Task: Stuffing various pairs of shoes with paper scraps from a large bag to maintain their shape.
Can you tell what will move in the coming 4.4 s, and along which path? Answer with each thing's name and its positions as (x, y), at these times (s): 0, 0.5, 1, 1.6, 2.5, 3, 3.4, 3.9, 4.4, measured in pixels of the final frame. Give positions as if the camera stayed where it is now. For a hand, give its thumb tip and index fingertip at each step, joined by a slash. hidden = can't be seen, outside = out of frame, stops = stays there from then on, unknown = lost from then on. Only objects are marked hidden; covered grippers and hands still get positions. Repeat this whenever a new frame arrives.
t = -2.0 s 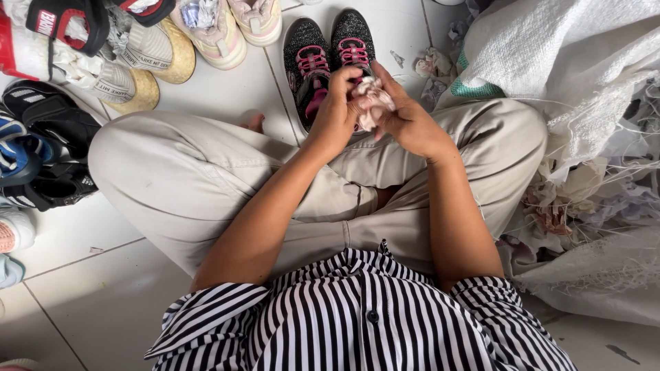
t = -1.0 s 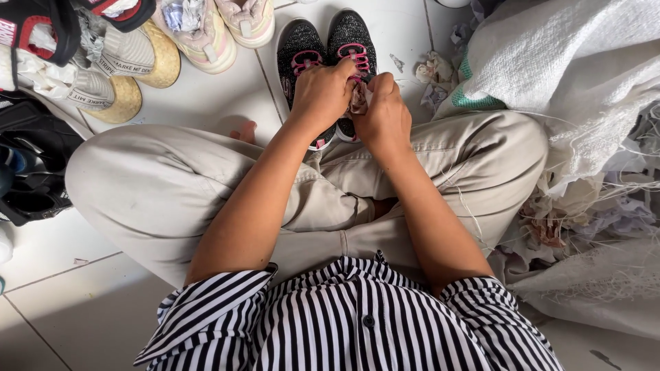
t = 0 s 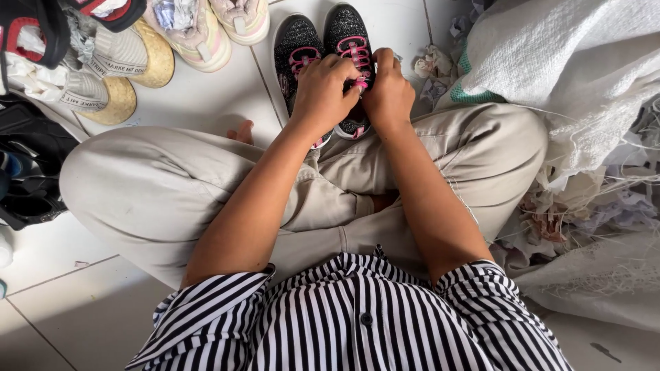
bunch of white and lilac paper scraps: hidden hidden hidden hidden hidden hidden outside (623, 192) (561, 165)
black sneaker with pink laces: (349, 60) (348, 53) (367, 71) (392, 78) stops
white woven sack of paper scraps: (583, 134) (583, 134) (583, 134) (650, 183) (654, 165) (637, 161) (653, 172) (633, 170) (633, 170)
left hand: (355, 90)/(354, 79) (345, 66)/(348, 69) (361, 106)/(364, 75) (610, 158)/(633, 159) (636, 76)/outside (600, 93)/(646, 55) (621, 130)/(650, 98) (623, 198)/(627, 167) (554, 158)/(557, 154)
right hand: (367, 86)/(377, 64) (367, 76)/(376, 74) (405, 126)/(416, 103) outside outside outside/(657, 153) outside (599, 208)/(614, 187) outside

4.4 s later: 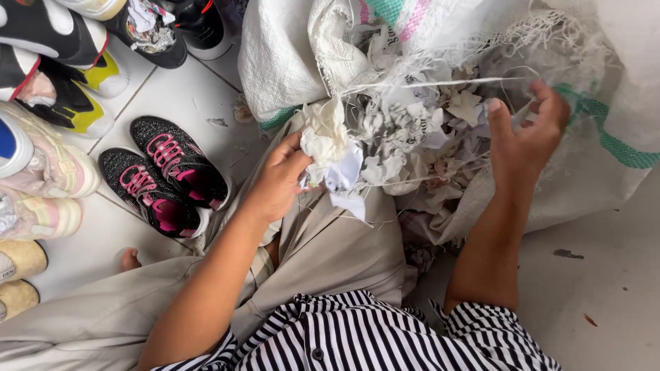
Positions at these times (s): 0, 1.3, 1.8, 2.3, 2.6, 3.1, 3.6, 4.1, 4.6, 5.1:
bunch of white and lilac paper scraps: (332, 149) (119, 170) (155, 179) (88, 237) (78, 249) (144, 200) (168, 185) (171, 180) (170, 183) (140, 189)
black sneaker with pink laces: (178, 162) (178, 162) (178, 162) (178, 162) (178, 162) (178, 162) (178, 162) (161, 160) (141, 170) (166, 163)
left hand: (320, 149)/(322, 142) (116, 180)/(105, 169) (141, 188)/(138, 175) (78, 243)/(61, 234) (89, 252)/(57, 236) (129, 210)/(130, 204) (157, 207)/(161, 198) (165, 201)/(171, 190) (178, 186)/(184, 179) (142, 195)/(137, 189)
right hand: (486, 101)/(537, 83) (454, 127)/(460, 106) (334, 205)/(333, 155) (168, 259)/(133, 211) (128, 255)/(108, 220) (205, 193)/(177, 187) (215, 188)/(209, 179) (212, 161)/(198, 147) (197, 194)/(190, 168) (210, 178)/(203, 140)

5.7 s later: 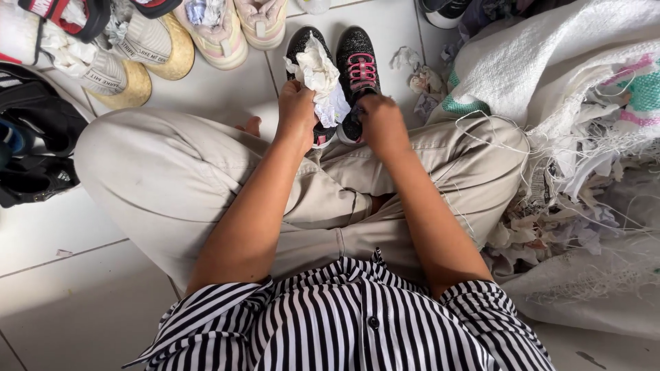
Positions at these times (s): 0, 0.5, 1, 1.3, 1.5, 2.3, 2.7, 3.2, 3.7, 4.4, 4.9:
bunch of white and lilac paper scraps: (320, 77) (325, 86) (364, 105) (365, 103) (366, 102) (362, 104) (363, 109) (366, 115) stops
white woven sack of paper scraps: (577, 149) (577, 149) (577, 149) (577, 149) (577, 149) (577, 149) (577, 149) (577, 149) (577, 149) (592, 168) (590, 171)
left hand: (314, 86)/(313, 82) (318, 92)/(315, 82) (332, 108)/(332, 85) (344, 115)/(346, 114) (351, 119)/(352, 113) (359, 130)/(354, 120) (353, 126)/(347, 123) (348, 136)/(351, 119) (605, 162)/(631, 170) (559, 92)/(626, 75) (599, 97)/(643, 83)
right hand: (362, 110)/(359, 99) (329, 131)/(347, 73) (368, 111)/(379, 101) (367, 112)/(387, 85) (373, 108)/(383, 86) (367, 114)/(365, 108) (366, 109)/(366, 104) (402, 128)/(402, 113) (645, 172)/(640, 153) (621, 118)/(620, 132) outside/(633, 140)

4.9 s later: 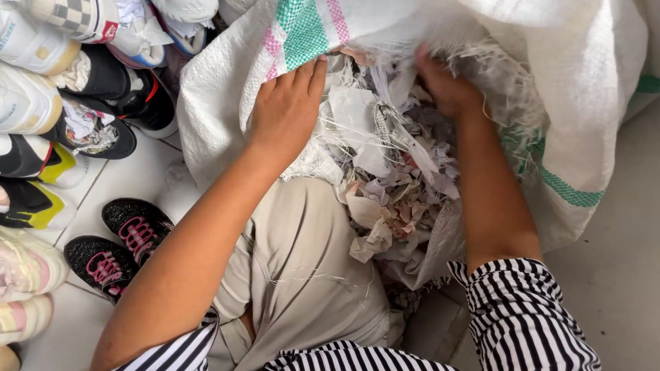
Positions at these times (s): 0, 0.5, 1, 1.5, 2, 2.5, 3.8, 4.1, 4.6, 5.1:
pale lavender crumpled paper: hidden hidden (379, 111) (214, 175) (126, 319) (116, 301) (118, 301) (127, 313) (141, 298) (139, 302)
black sneaker with pink laces: (101, 268) (101, 268) (101, 268) (101, 268) (101, 268) (101, 268) (101, 282) (102, 279) (71, 313) (112, 271)
white woven sack of paper scraps: (402, 118) (397, 115) (389, 118) stops
left hand: (307, 93)/(320, 56) (334, 105)/(341, 62) (393, 147)/(347, 74) (180, 173)/(195, 144) (129, 316)/(146, 290) (74, 319)/(56, 300) (117, 285)/(107, 287) (115, 285)/(105, 282) (112, 341)/(113, 331) (159, 301)/(135, 303)
right hand: (406, 64)/(405, 65) (384, 115)/(402, 110) (402, 147)/(389, 139) (417, 126)/(454, 89) (156, 358)/(138, 303) (125, 322)/(126, 280) (128, 309)/(132, 303) (143, 327)/(120, 304) (161, 312)/(134, 292) (161, 314)/(128, 297)

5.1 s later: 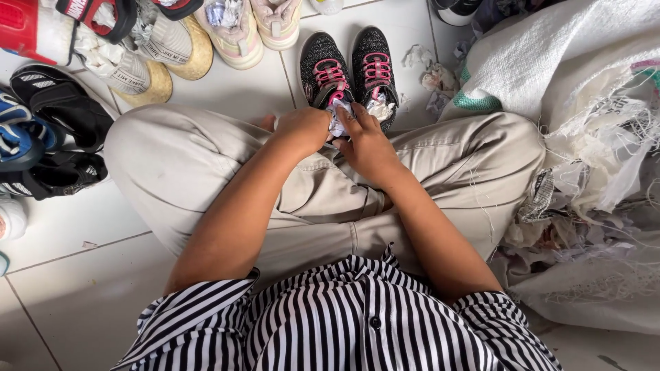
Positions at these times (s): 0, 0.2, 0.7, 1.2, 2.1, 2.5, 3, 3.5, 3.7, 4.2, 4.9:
white woven sack of paper scraps: (583, 155) (583, 155) (583, 155) (583, 155) (583, 155) (631, 173) (609, 166) outside outside (593, 163) (574, 167)
left hand: (331, 132)/(308, 116) (329, 131)/(320, 101) (330, 100)/(324, 80) (320, 106)/(320, 81) (599, 184)/(599, 164) (561, 134)/(563, 110) (549, 111)/(559, 107) (624, 150)/outside outside (578, 126)/(591, 127) (559, 111)/(593, 106)
right hand: (339, 141)/(339, 106) (347, 128)/(342, 105) (335, 97)/(346, 87) (344, 88)/(346, 83) (644, 158)/(634, 157) (616, 146)/(635, 150) (588, 201)/(601, 156) outside (659, 154)/outside outside (622, 171)/(628, 160)

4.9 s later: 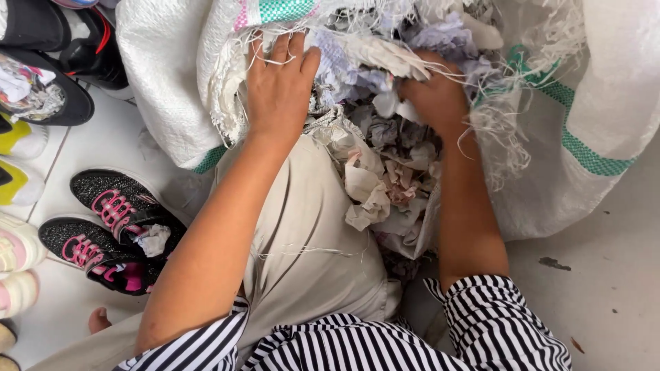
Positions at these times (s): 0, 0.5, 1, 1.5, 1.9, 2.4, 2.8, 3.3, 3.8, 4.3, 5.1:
yellow and blue printed paper: hidden (393, 134) (375, 152) (162, 177) (115, 331) (150, 321) (132, 343) (108, 298) (141, 289) (136, 282) (113, 272)
long beige paper strip: (382, 54) (415, 45) (427, 40) (383, 75) (389, 107) stops
black sneaker with pink laces: (95, 255) (95, 255) (95, 255) (95, 255) (95, 255) (95, 255) (95, 255) (95, 255) (106, 259) (95, 270) (73, 283)
white woven sack of paper scraps: (382, 93) (381, 90) (400, 78) stops
left hand: (295, 78)/(311, 50) (289, 98)/(326, 63) (359, 183)/(355, 114) (154, 234)/(170, 167) (135, 367)/(166, 329) (154, 331)/(131, 289) (101, 336)/(124, 306) (82, 291)/(36, 283) (122, 255)/(107, 252) (109, 271)/(104, 257) (113, 285)/(95, 291)
right hand: (404, 83)/(403, 61) (423, 164)/(429, 131) (417, 136)/(387, 96) (360, 168)/(374, 134) outside/(120, 304) (159, 336)/(160, 313) outside/(113, 324) (116, 310)/(109, 276) (153, 290)/(145, 272) (144, 269)/(129, 267) (127, 276)/(118, 252)

